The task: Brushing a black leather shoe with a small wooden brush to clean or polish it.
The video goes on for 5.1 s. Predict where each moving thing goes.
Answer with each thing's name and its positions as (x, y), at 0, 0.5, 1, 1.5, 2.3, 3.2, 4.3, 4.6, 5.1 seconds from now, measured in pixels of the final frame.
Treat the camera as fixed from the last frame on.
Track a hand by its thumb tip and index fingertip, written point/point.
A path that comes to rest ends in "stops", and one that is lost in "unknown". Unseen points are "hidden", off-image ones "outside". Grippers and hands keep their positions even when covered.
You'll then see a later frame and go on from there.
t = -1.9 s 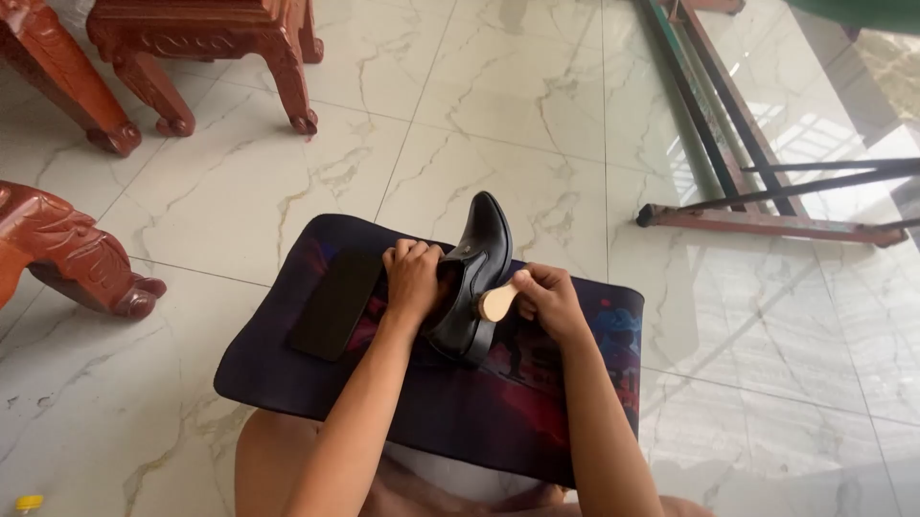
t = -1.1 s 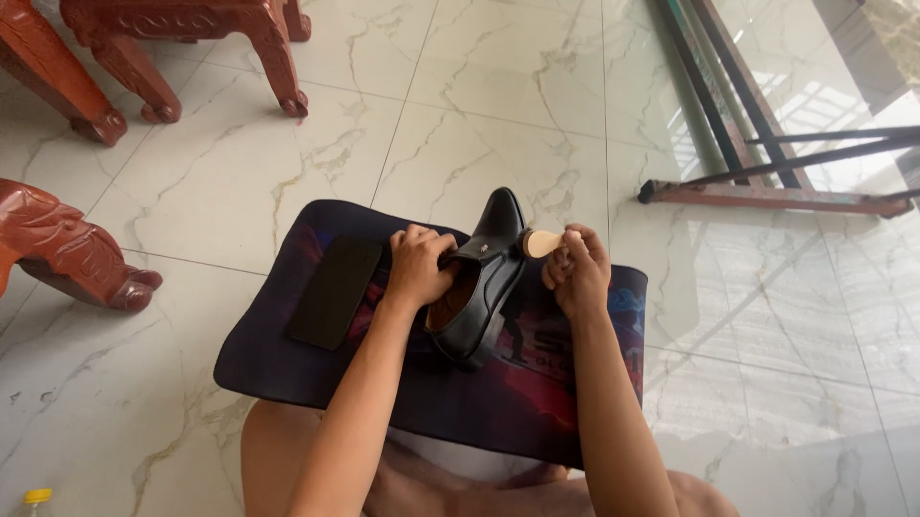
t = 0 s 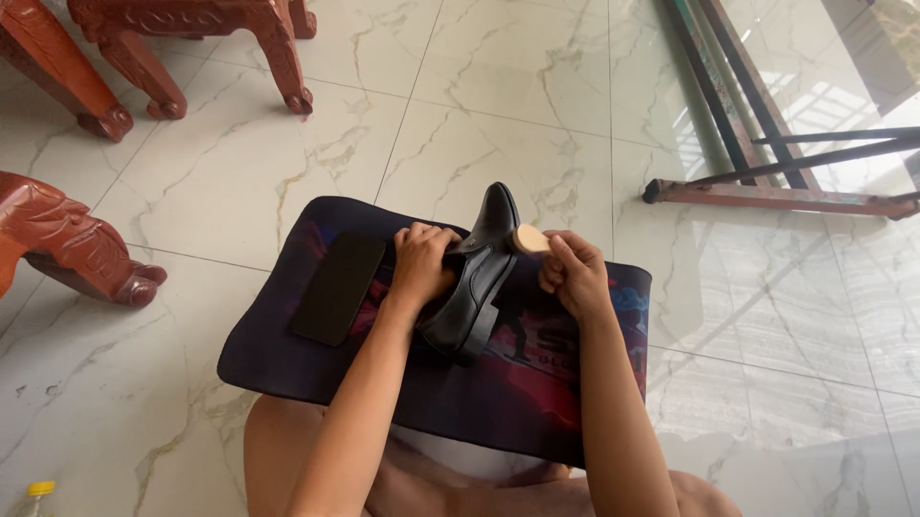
black leather shoe: (474, 274) (480, 273) (476, 282) (475, 293) stops
small wooden brush: (533, 240) (525, 245) (534, 237) (548, 232) (551, 224) (532, 245) (546, 229) (551, 230) (535, 242)
left hand: (449, 267)/(458, 242) (448, 265)/(465, 238) (441, 264)/(471, 247) (437, 271)/(469, 259) (431, 280)/(471, 262) (454, 278)/(478, 261) (458, 282)/(476, 263) (443, 277)/(472, 260) (439, 275)/(474, 257)
right hand: (557, 237)/(545, 234) (546, 240)/(533, 239) (557, 234)/(545, 238) (570, 231)/(560, 232) (573, 226)/(562, 235) (554, 236)/(549, 249) (556, 240)/(547, 241) (568, 241)/(557, 235) (550, 251)/(539, 236)

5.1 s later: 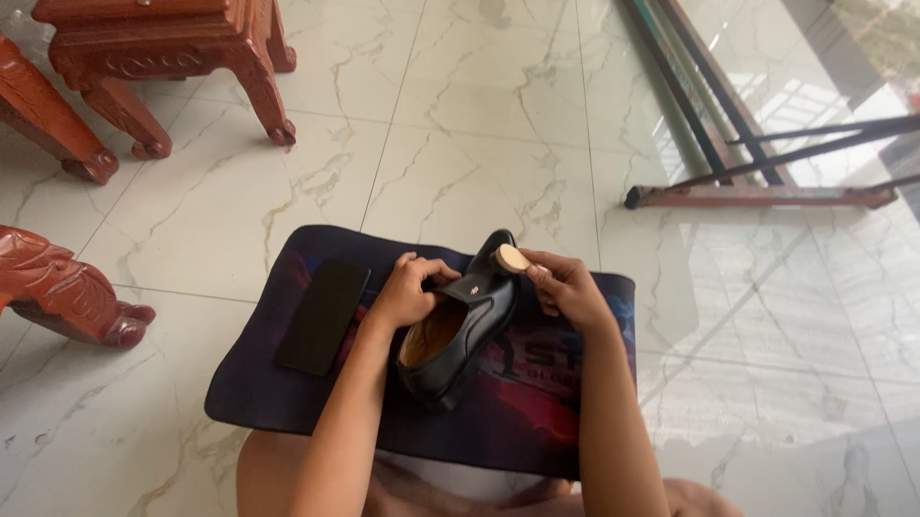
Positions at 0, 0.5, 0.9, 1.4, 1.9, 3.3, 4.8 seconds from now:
black leather shoe: (464, 319) (461, 321) (466, 326) (458, 325) (461, 308) (458, 291) (454, 315)
small wooden brush: (515, 260) (559, 234) (587, 233) (508, 275) (505, 284) (512, 260) (520, 255)
left hand: (422, 299)/(456, 279) (420, 299)/(455, 282) (423, 303)/(456, 285) (417, 299)/(461, 267) (418, 295)/(452, 264) (426, 291)/(429, 269) (422, 298)/(441, 281)
right hand: (530, 268)/(519, 254) (574, 242)/(578, 234) (607, 241)/(603, 233) (528, 274)/(514, 268) (524, 279)/(520, 295) (533, 257)/(531, 278) (540, 248)/(538, 272)

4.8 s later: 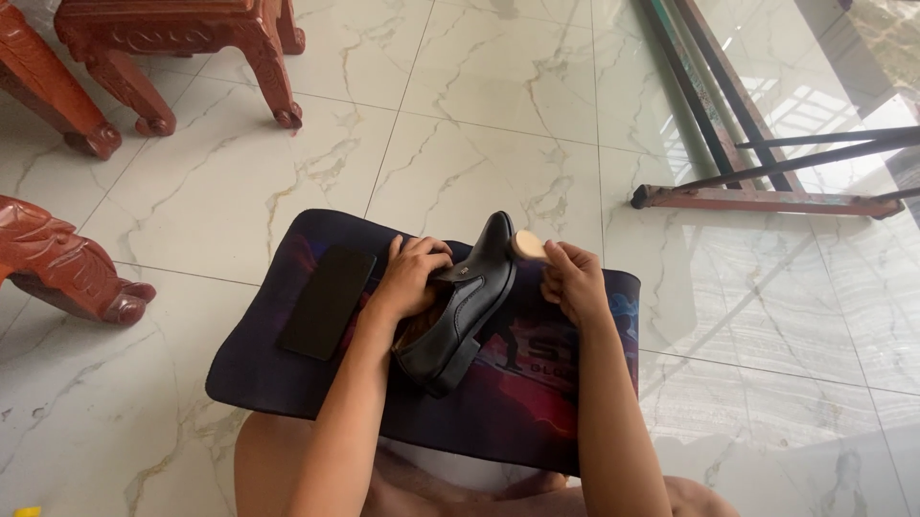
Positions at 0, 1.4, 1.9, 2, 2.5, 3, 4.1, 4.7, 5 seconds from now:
black leather shoe: (460, 304) (473, 308) (470, 300) (473, 296) (458, 294) (463, 296) (473, 315) stops
small wooden brush: (530, 247) (536, 241) (537, 235) (532, 234) (530, 239) (519, 245) (536, 226) (517, 251) (519, 250)
left hand: (429, 287)/(449, 270) (438, 293)/(456, 278) (447, 289)/(448, 270) (462, 296)/(453, 256) (454, 304)/(468, 217) (424, 257)/(466, 201) (488, 279)/(495, 231) stops
right hand: (551, 241)/(548, 264) (559, 239)/(551, 250) (556, 233)/(544, 261) (551, 233)/(542, 265) (549, 237)/(540, 270) (537, 245)/(528, 283) (544, 236)/(520, 251) (525, 254)/(515, 262) (532, 249)/(521, 259)

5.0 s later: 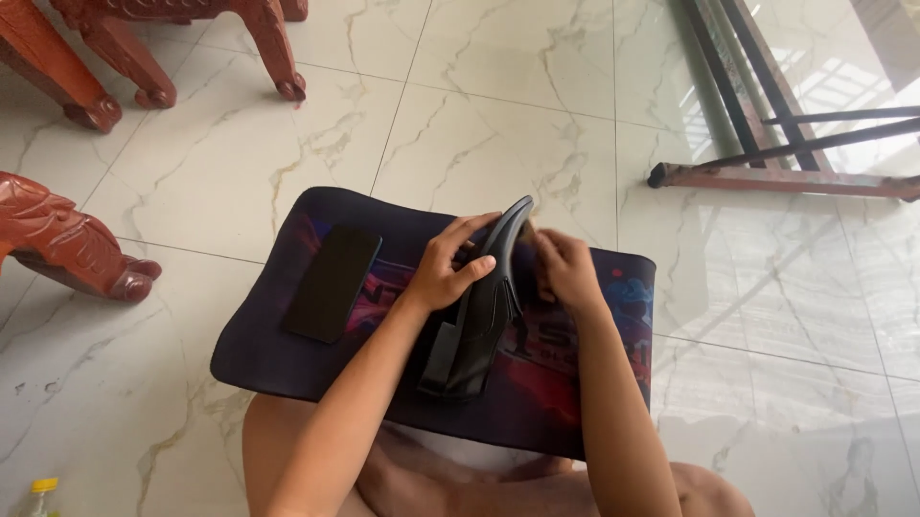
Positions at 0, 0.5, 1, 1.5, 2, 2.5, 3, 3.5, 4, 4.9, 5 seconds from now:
black leather shoe: (480, 302) (482, 295) (480, 298) (477, 294) (466, 277) (469, 277) (466, 272) (468, 270) (466, 272) (470, 284) (470, 290)
small wooden brush: (528, 233) (521, 239) (524, 233) (519, 235) (506, 252) (515, 230) (505, 256) (517, 229) (519, 234) (523, 237) (536, 218)
left hand: (497, 262)/(502, 216) (494, 259)/(493, 210) (493, 261)/(493, 221) (483, 256)/(484, 220) (457, 230)/(469, 207) (462, 232)/(473, 237) (451, 228)/(466, 240) (454, 227)/(468, 237) (455, 229)/(471, 229) (469, 235)/(487, 234) (471, 240)/(486, 236)
right hand: (541, 232)/(529, 242) (525, 247)/(519, 263) (536, 236)/(527, 240) (531, 242)/(522, 243) (518, 260)/(507, 257) (531, 238)/(517, 239) (517, 263)/(505, 264) (522, 247)/(518, 239) (530, 244)/(525, 240) (532, 237)/(522, 242) (549, 228)/(533, 229)

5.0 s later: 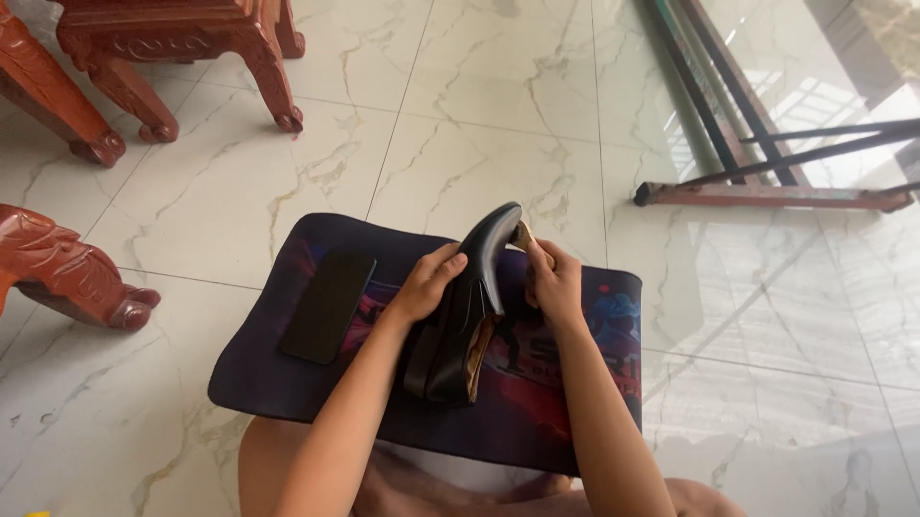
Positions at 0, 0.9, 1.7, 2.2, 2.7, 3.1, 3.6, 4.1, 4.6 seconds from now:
small wooden brush: (525, 236) (525, 235) (542, 222) (512, 236) (523, 232) (503, 269) (507, 264) (507, 272) (509, 286)
left hand: (462, 258)/(477, 254) (467, 254)/(479, 247) (471, 263)/(467, 235) (472, 268)/(472, 235) stops
right hand: (537, 244)/(522, 245) (534, 245)/(522, 248) (553, 245)/(552, 212) (531, 247)/(519, 226) (541, 243)/(529, 237) (520, 272)/(516, 271) (530, 263)/(519, 253) (527, 269)/(512, 270) (533, 272)/(518, 272)

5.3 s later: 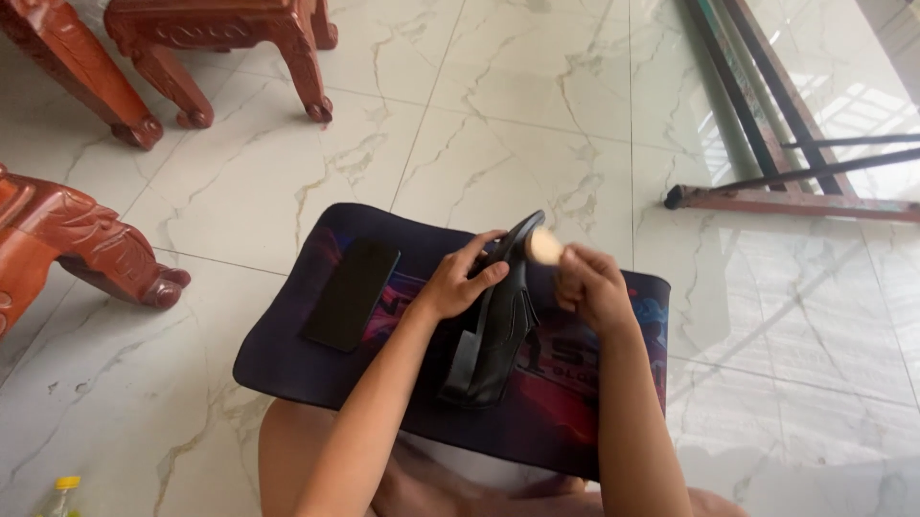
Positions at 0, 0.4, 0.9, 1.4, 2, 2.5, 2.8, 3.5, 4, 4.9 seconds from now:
small wooden brush: (548, 248) (553, 243) (553, 241) (548, 254) (537, 280) (537, 278) (537, 275) (546, 247) stops
right hand: (569, 250)/(556, 263) (571, 249)/(572, 277) (574, 248)/(574, 277) (564, 259)/(565, 284) (553, 276)/(554, 290) (556, 277)/(557, 292) (556, 269)/(559, 285) (569, 253)/(565, 274) (566, 257)/(567, 281) (565, 253)/(572, 280)

